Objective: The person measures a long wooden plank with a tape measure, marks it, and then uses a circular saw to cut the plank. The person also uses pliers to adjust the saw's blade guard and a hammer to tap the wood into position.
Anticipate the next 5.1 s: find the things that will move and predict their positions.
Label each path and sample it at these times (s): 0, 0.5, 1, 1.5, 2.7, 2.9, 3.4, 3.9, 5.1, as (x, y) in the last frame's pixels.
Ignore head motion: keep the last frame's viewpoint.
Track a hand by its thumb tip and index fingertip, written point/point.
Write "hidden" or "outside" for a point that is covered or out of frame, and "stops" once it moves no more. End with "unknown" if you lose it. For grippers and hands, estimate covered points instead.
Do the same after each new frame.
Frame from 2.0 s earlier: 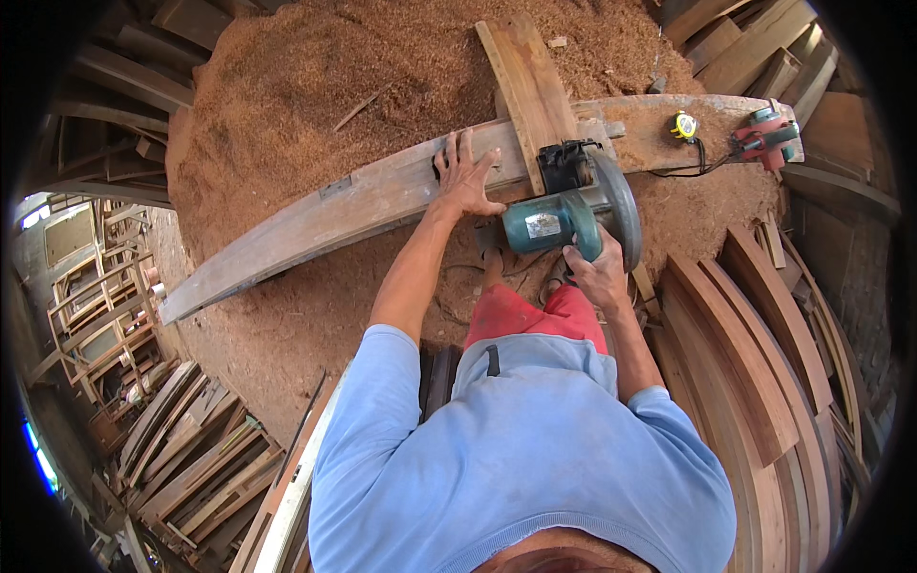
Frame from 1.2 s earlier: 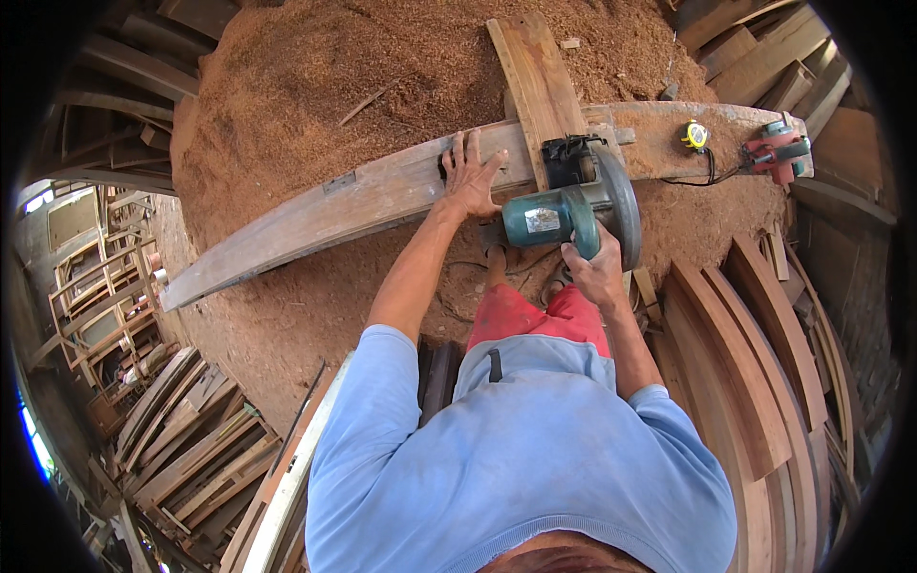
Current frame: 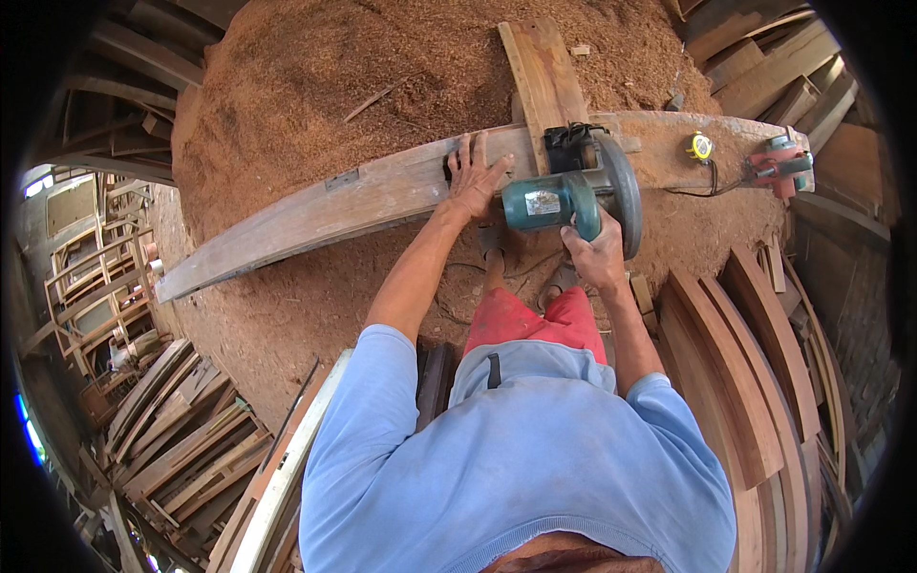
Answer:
teal circular saw: (575, 193) (573, 184) (571, 177) (570, 168) (568, 147) (567, 144) (565, 136) (561, 124) (552, 91)
left hand: (483, 188)/(514, 160) (490, 210)/(514, 160) (505, 223)/(513, 158) (505, 218)/(507, 153) (507, 217)/(484, 144) (505, 217)/(488, 139) (506, 220)/(487, 139) (507, 216)/(484, 147) (505, 219)/(487, 153)
right hand: (571, 230)/(570, 211) (569, 219)/(568, 203) (568, 210)/(566, 194) (565, 201)/(565, 186) (557, 173)/(560, 160) (555, 168)/(559, 158) (551, 157)/(555, 145) (550, 145)/(553, 134) (539, 105)/(544, 97)

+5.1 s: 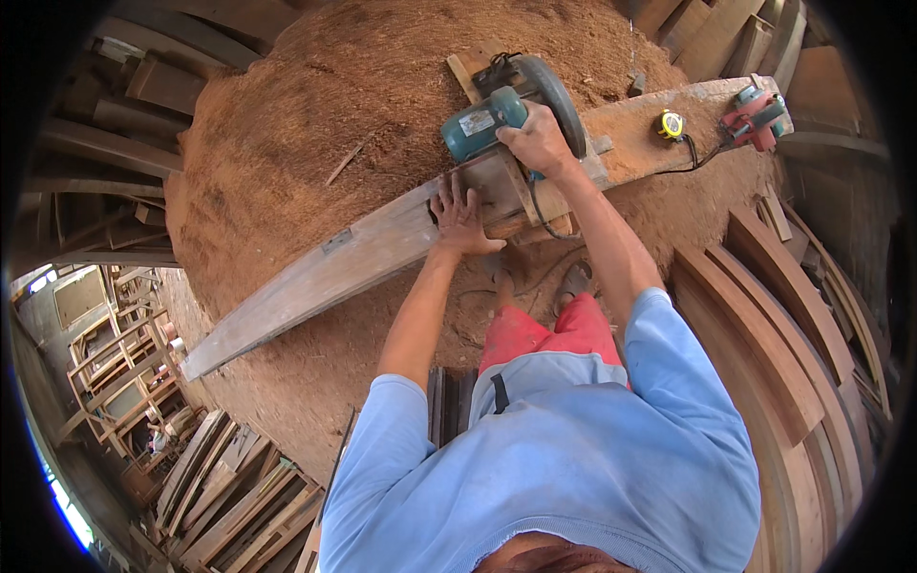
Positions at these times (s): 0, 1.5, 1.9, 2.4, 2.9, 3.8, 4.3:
teal circular saw: (512, 113) (668, 188) (670, 289) (653, 291) (643, 286) (629, 286) (603, 297)
left hand: (499, 246)/(467, 187) (486, 244)/(474, 184) (476, 242)/(464, 181) (581, 141)/(573, 124) (593, 148)/(582, 136) (600, 267)/(602, 277) (568, 280)/(574, 289)
right hand: (502, 131)/(506, 121) (661, 220)/(668, 195) (659, 296)/(663, 286) (641, 303)/(644, 291) (635, 294)/(637, 285) (582, 308)/(595, 288) (551, 328)/(564, 308)

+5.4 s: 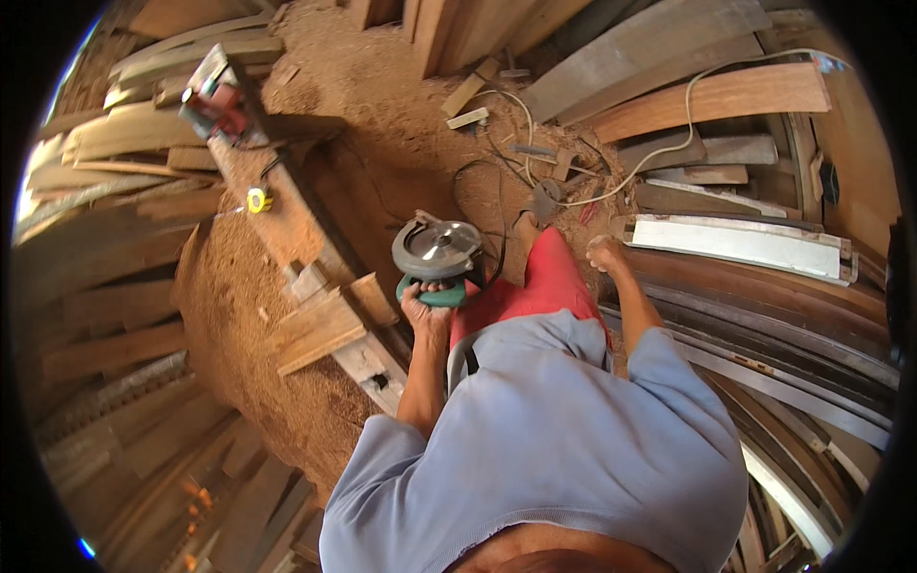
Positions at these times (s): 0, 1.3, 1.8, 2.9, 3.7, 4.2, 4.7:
teal circular saw: (438, 256) (452, 239) (458, 224) (444, 223) stops
red-handled pliers: (587, 213) (594, 234) (574, 231) (507, 289) (512, 285) (519, 278) (534, 274)
left hand: (416, 283)/(417, 283) (425, 256)/(435, 247) (437, 258)/(437, 258) (424, 266)/(424, 264) stops
right hand: (591, 248)/(591, 253) (589, 231)/(587, 236) (586, 258)/(572, 252) (539, 315)/(505, 309) (532, 323)/(523, 310) (540, 315)/(528, 308) (545, 312)/(532, 306)

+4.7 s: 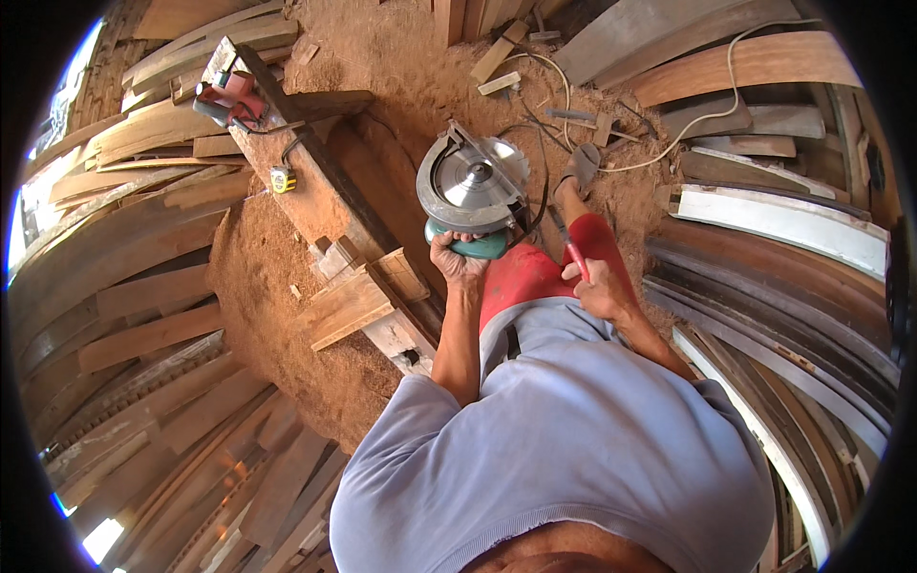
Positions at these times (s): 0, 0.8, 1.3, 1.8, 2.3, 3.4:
teal circular saw: (471, 188) (480, 192) (479, 194) (479, 190) (485, 191) (493, 195)
red-handled pliers: (570, 245) (551, 262) (551, 258) (547, 258) (550, 265) (562, 265)
left hand: (447, 232)/(448, 233) (453, 228)/(454, 230) (455, 227)/(456, 231) (455, 223)/(456, 227) (461, 223)/(462, 225) (471, 218)/(470, 220)
right hand: (582, 286)/(569, 279) (577, 306)/(559, 298) (566, 296)/(560, 297) (566, 292)/(553, 288) (570, 294)/(560, 290) (573, 294)/(560, 293)

